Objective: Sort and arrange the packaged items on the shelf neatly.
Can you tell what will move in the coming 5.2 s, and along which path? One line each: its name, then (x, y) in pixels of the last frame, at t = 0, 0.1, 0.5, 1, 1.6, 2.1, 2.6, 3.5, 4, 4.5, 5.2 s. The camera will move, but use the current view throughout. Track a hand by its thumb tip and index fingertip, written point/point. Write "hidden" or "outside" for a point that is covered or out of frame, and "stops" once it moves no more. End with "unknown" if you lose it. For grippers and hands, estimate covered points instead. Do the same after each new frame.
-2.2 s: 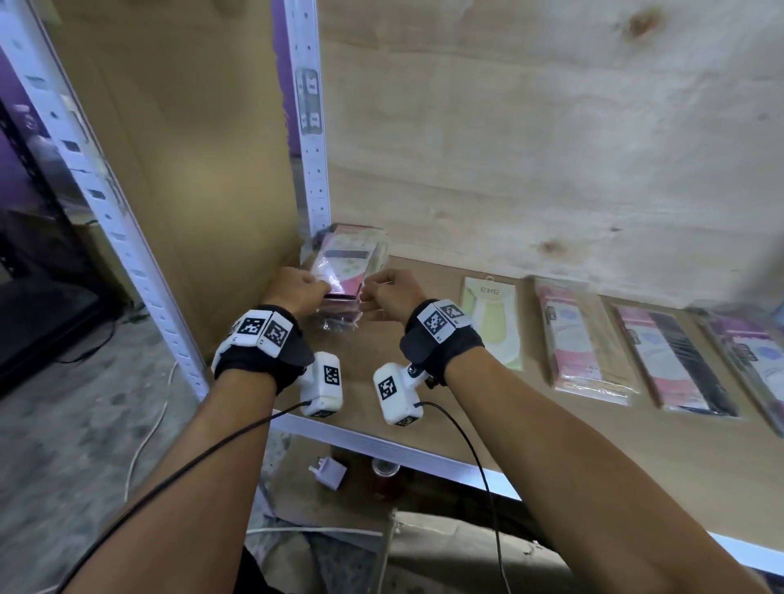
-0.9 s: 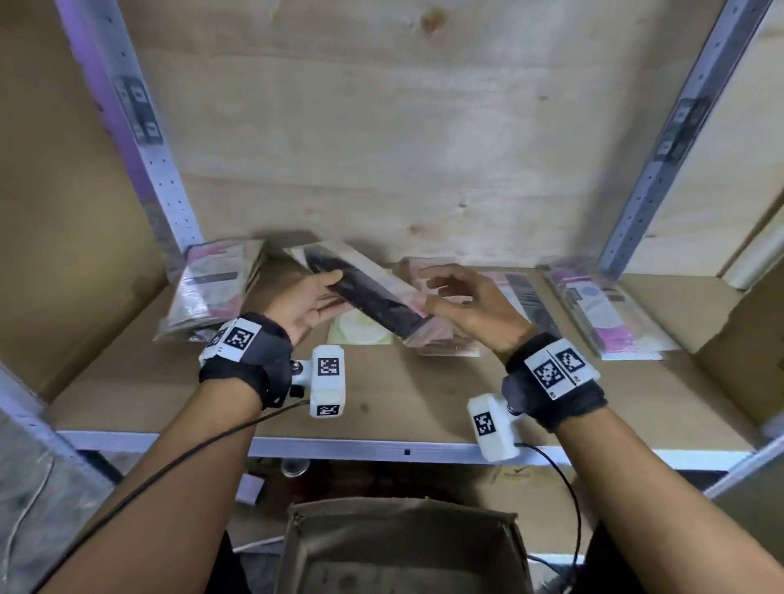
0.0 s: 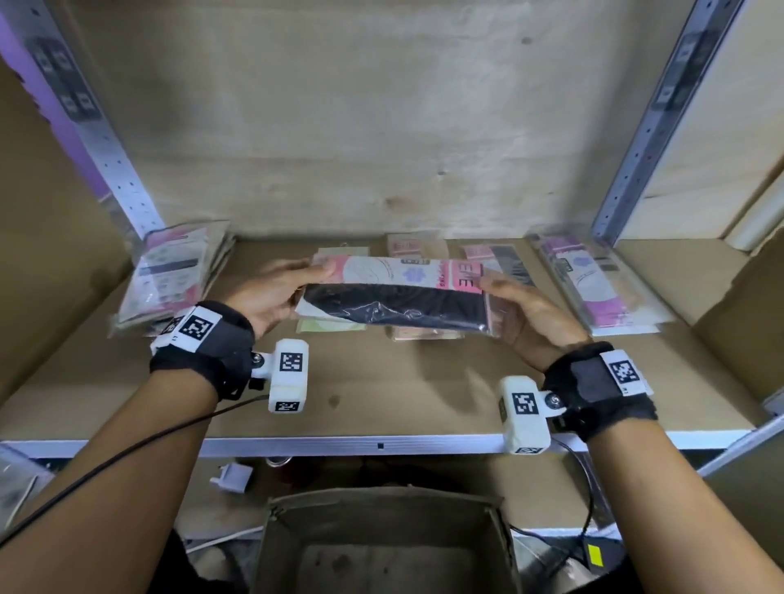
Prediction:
black stockings pack with pink label: (398, 294) (396, 277) (404, 265) (379, 290) (387, 301) (401, 296) (407, 289) (446, 270) (487, 258) (504, 282) (508, 284)
left hand: (336, 267)/(341, 270) (334, 270)/(337, 269) (372, 300)/(364, 270) (338, 239)/(336, 248) (293, 248)/(297, 253) (302, 233)/(311, 271) (315, 236)/(333, 262) (437, 285)/(411, 269) (486, 282)/(481, 264) (506, 290)/(470, 259) (501, 276)/(474, 268)
right hand: (479, 286)/(465, 275) (486, 275)/(474, 267) (433, 294)/(442, 255) (429, 309)/(415, 278) (436, 304)/(427, 279) (459, 285)/(446, 278) (468, 284)/(458, 278) (485, 305)/(497, 281) (529, 297)/(533, 276) (543, 300)/(545, 297) (546, 296)/(552, 283)

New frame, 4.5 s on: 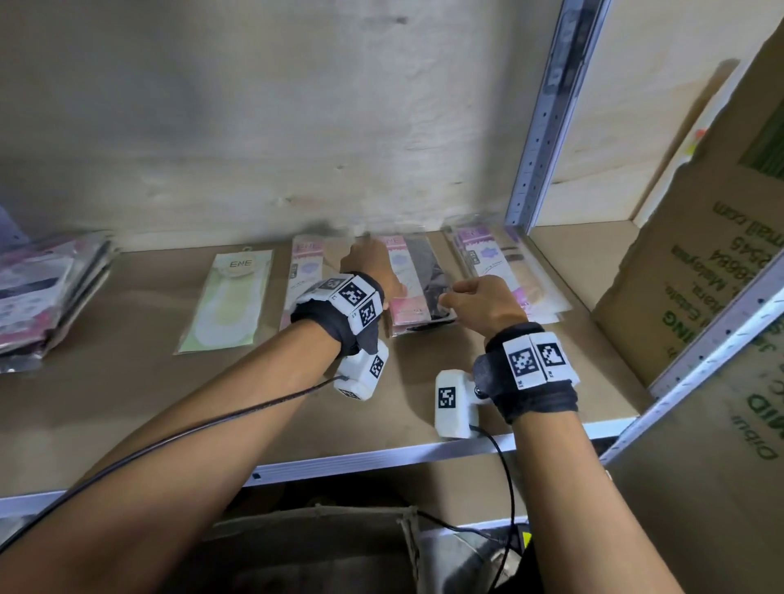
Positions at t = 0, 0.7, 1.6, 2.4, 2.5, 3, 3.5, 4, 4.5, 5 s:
black stockings pack with pink label: (413, 279) (415, 281) (399, 272) stops
beige stockings pack with pink label: (34, 291) (34, 291) (37, 261) (39, 301) (43, 305) (49, 274) (118, 286) (219, 303) (276, 319) (286, 325)
left hand: (408, 289)/(372, 258) (399, 275)/(374, 267) (11, 285)/(21, 291) outside outside outside/(10, 292) (80, 283)/(96, 286) (140, 268)/(149, 266) (145, 255)/(163, 285) (162, 263)/(187, 275)
right hand: (443, 297)/(447, 293) (443, 293)/(453, 279) (175, 314)/(166, 315) (40, 336)/(46, 335) (56, 333)/(56, 335) (72, 306)/(75, 303) (148, 298)/(152, 291) (247, 295)/(252, 288) (310, 306)/(305, 295) (335, 318)/(325, 302)

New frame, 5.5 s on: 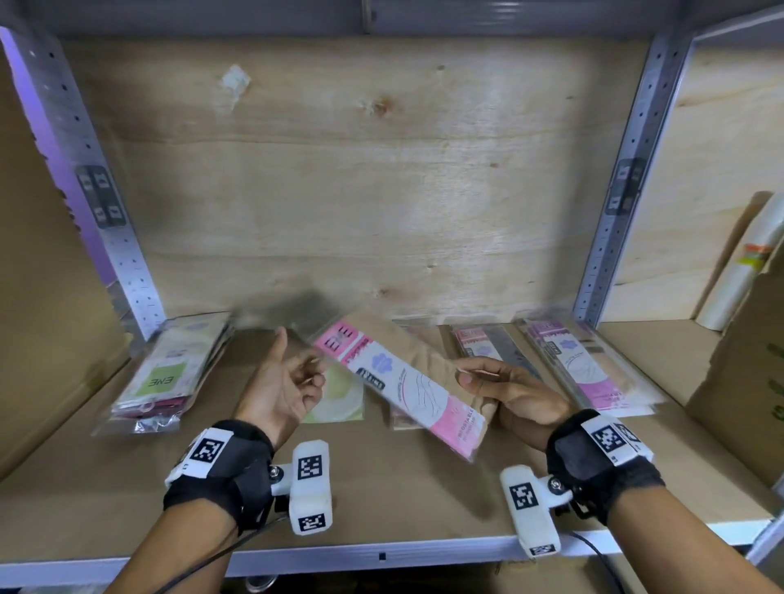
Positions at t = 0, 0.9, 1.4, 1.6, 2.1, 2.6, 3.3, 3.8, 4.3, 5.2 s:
beige stockings pack with pink label: (402, 380) (413, 344) (417, 357) (417, 357) (381, 356) stops
green and lilac ENE sock pack: (174, 364) (174, 364) (174, 364) (174, 364) (174, 364) (174, 364) (185, 360) (263, 321) (253, 425) (256, 386)
green and lilac ENE sock pack: hidden hidden hidden hidden hidden hidden (176, 384) (237, 349) (249, 445) (241, 476)
left hand: (288, 328)/(329, 352) (401, 380)/(392, 367) (402, 385)/(387, 371) (403, 385)/(387, 371) (323, 343)/(321, 353) (142, 356)/(147, 375) (144, 409)/(160, 371) (224, 336)/(210, 353) (203, 477)/(190, 454) (243, 372)/(246, 359)
right hand: (462, 380)/(448, 367) (439, 376)/(448, 357) (446, 395)/(450, 369) (446, 395)/(450, 369) (423, 342)/(422, 331) (230, 375)/(223, 367) (229, 367)/(222, 357) (306, 295)/(314, 311) (292, 395)/(282, 409) (291, 386)/(287, 396)

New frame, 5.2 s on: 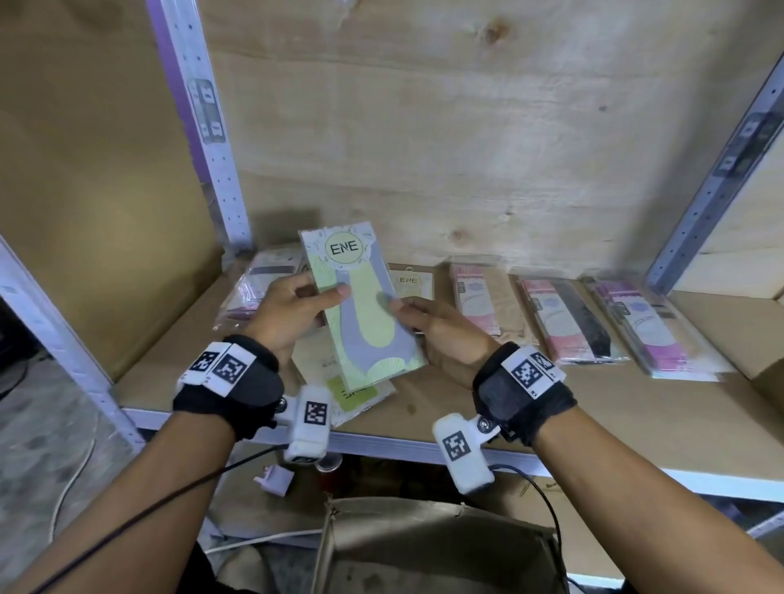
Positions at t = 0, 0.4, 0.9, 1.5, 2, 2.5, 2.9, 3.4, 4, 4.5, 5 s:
green and lilac ENE sock pack: (360, 304) (391, 342) (413, 293) (400, 267) (406, 286) (407, 296) (396, 289) stops
green and lilac ENE sock pack: (338, 380) (338, 380) (338, 380) (338, 380) (338, 380) (338, 380) (338, 380) (331, 366) (335, 325) (344, 256) (348, 310)
left hand: (347, 290)/(346, 280) (348, 259)/(346, 270) (371, 260)/(375, 272) (374, 300)/(369, 288) (378, 326)/(384, 314) (383, 327)/(383, 317) (362, 305)/(360, 306) (302, 341)/(289, 345) (292, 355)/(292, 302) (320, 288)/(308, 296) (344, 321)/(338, 327)
right hand: (389, 308)/(380, 317) (421, 352)/(409, 340) (438, 321)/(434, 311) (411, 300)/(425, 301) (419, 317)/(443, 277) (417, 326)/(432, 307) (412, 308)/(421, 303) (352, 355)/(362, 348) (361, 312)/(360, 302) (392, 263)/(388, 269) (373, 336)/(392, 327)

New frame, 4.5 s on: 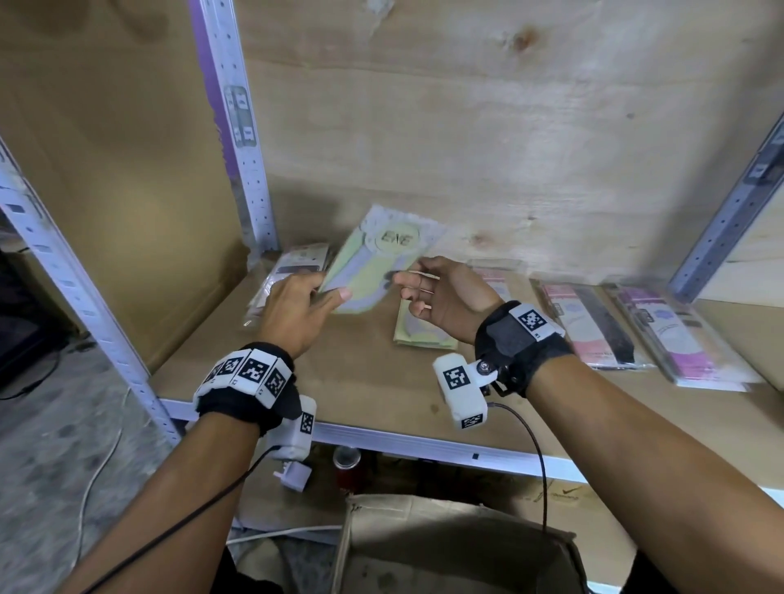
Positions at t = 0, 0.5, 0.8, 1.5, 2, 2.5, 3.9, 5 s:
green and lilac ENE sock pack: (377, 257) (377, 310) (378, 339) (416, 282) (428, 274) (431, 293) (423, 322) (423, 322)
black stockings pack with pink label: (292, 269) (292, 269) (292, 269) (292, 269) (292, 269) (292, 269) (295, 263) (351, 286)
left hand: (349, 288)/(336, 295) (370, 320)/(363, 326) (334, 274)/(328, 285) (397, 297)/(397, 300) (399, 310)/(396, 296) (407, 328)/(407, 312) (320, 277)/(321, 275) (324, 296)/(326, 282)
right hand: (419, 265)/(415, 271) (398, 336)/(417, 328) (407, 345)/(411, 349) (428, 299)/(433, 299) (436, 299)/(454, 292) (444, 313)/(474, 280) (389, 278)/(390, 278) (386, 278)/(376, 274)

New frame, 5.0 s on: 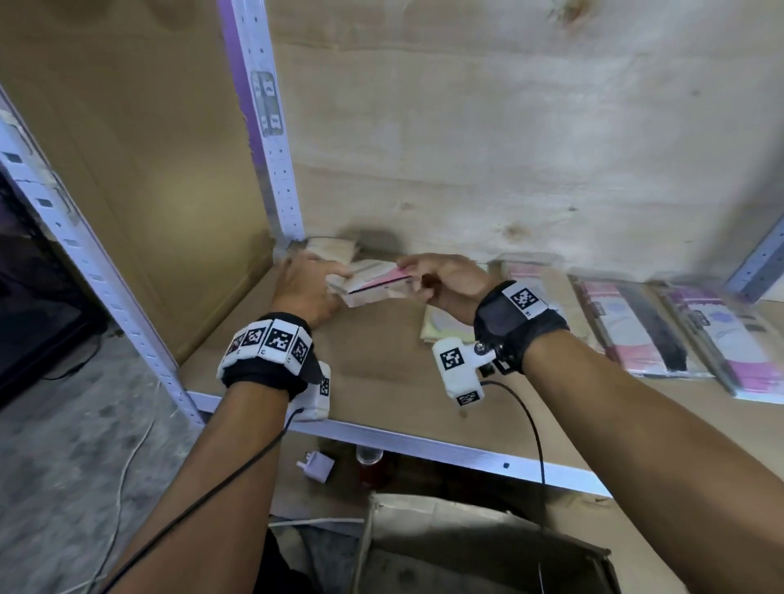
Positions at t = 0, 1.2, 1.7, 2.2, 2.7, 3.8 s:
black stockings pack with pink label: (377, 282) (542, 344) (554, 334) (553, 322) (538, 321) (635, 272)
left hand: (349, 291)/(351, 277) (472, 268)/(475, 288) (469, 281)/(478, 303) (484, 293)/(493, 301) (483, 299)/(495, 306) (624, 311)/(618, 299)
right hand: (414, 274)/(403, 269) (593, 342)/(577, 333) (630, 338)/(617, 321) (642, 320)/(615, 319) (614, 317)/(591, 316) (667, 315)/(670, 297)

